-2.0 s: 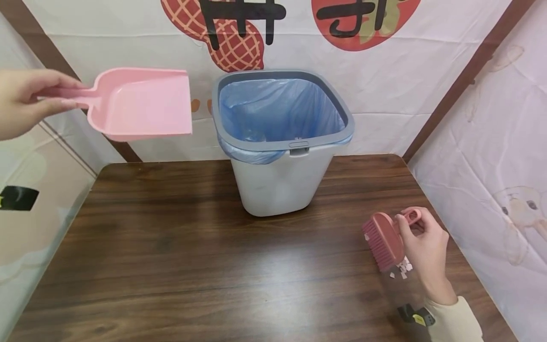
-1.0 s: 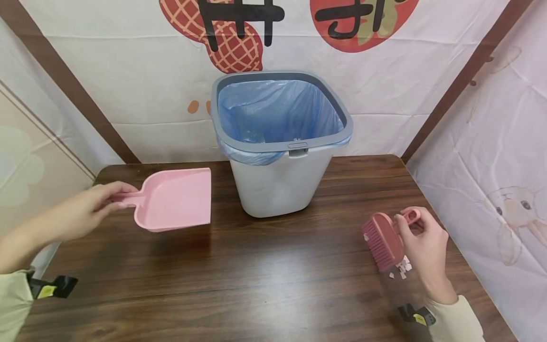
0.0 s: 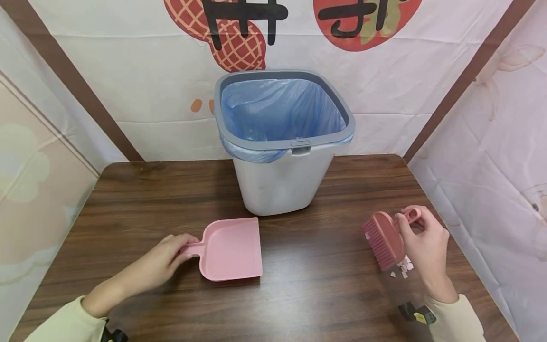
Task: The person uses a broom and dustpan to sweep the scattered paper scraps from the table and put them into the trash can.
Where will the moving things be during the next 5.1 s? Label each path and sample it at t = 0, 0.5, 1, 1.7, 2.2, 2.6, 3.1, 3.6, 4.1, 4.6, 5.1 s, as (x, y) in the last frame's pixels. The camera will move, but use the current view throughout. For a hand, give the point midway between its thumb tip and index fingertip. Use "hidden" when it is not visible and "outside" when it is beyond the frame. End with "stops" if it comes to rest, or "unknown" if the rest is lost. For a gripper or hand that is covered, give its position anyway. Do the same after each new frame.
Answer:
pink dustpan: (230, 250) (248, 262) (259, 262) (263, 262) stops
dark pink hand broom: (388, 237) (388, 237) (387, 236) (388, 235) (408, 233) (413, 240) (401, 240) (384, 239) (360, 238) (374, 240) (366, 246)
pile of pink paper scraps: (404, 266) (404, 266) (404, 266) (404, 266) (404, 266) (404, 266) (395, 252) (380, 252) (353, 253) (346, 251) (347, 252)
left hand: (186, 250) (207, 258) (219, 258) (224, 258) stops
right hand: (390, 214) (391, 214) (390, 213) (391, 212) (411, 213) (413, 223) (396, 228) (378, 226) (355, 223) (373, 220) (363, 227)

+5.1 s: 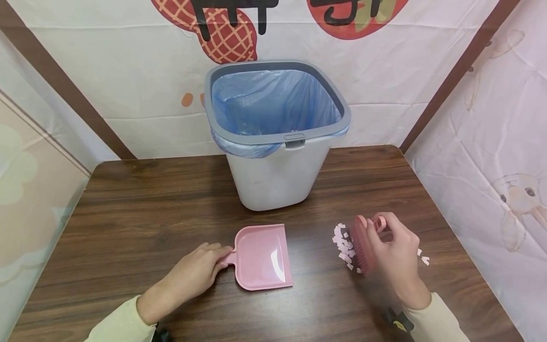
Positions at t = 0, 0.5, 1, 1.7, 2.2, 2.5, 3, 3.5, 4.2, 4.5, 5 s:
dark pink hand broom: (363, 240) (358, 220) (348, 217) (354, 233) (357, 254) (350, 243) (363, 227) (353, 236) (351, 235) (359, 239) (343, 236)
pile of pink paper scraps: (344, 247) (339, 245) (339, 244) (339, 251) (337, 246) (333, 239) (336, 242) (333, 246) (333, 248) stops
right hand: (360, 221) (358, 208) (343, 215) (356, 227) (353, 241) (353, 233) (358, 214) (348, 220) (346, 222) (353, 224) (341, 222)

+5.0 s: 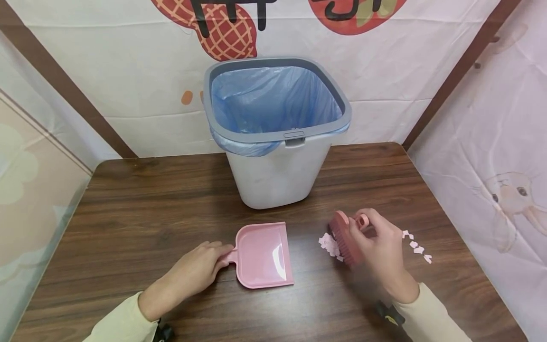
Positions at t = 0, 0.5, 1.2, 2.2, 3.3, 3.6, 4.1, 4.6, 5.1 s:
dark pink hand broom: (344, 235) (334, 219) (337, 228) (341, 239) (308, 241) (298, 243) (288, 243) (290, 241) (305, 237)
pile of pink paper scraps: (330, 246) (326, 245) (325, 250) (325, 249) (300, 250) (288, 250) (276, 250) (271, 253) (271, 253)
right hand: (342, 220) (331, 216) (335, 219) (330, 228) (296, 224) (288, 221) (277, 225) (281, 218) (297, 216)

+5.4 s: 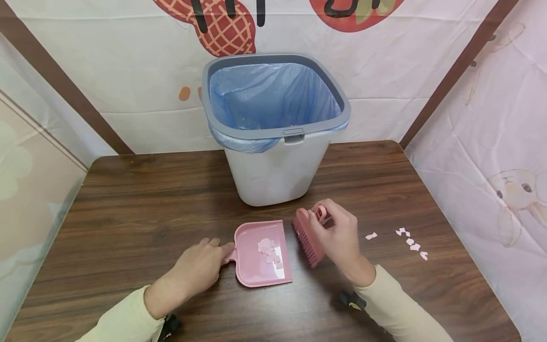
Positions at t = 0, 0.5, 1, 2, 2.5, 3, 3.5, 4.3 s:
pink dustpan: (260, 254) (260, 254) (260, 253) (241, 245) (226, 241) (207, 235) (176, 204) (126, 136)
dark pink hand broom: (309, 235) (334, 234) (358, 232) (360, 232) (362, 232) (375, 232) stops
pile of pink paper scraps: (269, 251) (269, 251) (270, 251) (253, 243) (237, 239) (220, 233) (192, 201) (144, 131)
left hand: (215, 255) (217, 253) (218, 254) (199, 247) (181, 248) (160, 244) (126, 215) (65, 146)
right hand: (303, 213) (330, 211) (358, 209) (362, 208) (366, 208) (379, 209) stops

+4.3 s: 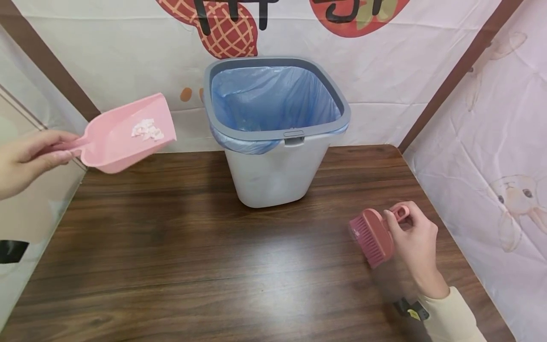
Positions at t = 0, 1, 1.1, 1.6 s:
pink dustpan: (127, 135) (179, 69) (188, 69) (228, 65)
pile of pink paper scraps: (147, 130) (198, 69) (206, 70) (244, 73)
left hand: (68, 144) (114, 72) (124, 70) (168, 59)

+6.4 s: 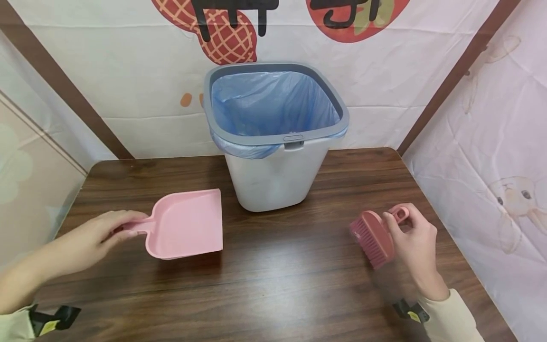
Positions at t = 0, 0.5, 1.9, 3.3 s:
pink dustpan: (184, 224) (200, 239) (238, 255) (238, 256)
dark pink hand broom: (375, 236) (376, 235) (375, 235) (435, 240)
left hand: (134, 226) (152, 242) (198, 254) (196, 254)
right hand: (378, 214) (377, 213) (377, 214) (434, 216)

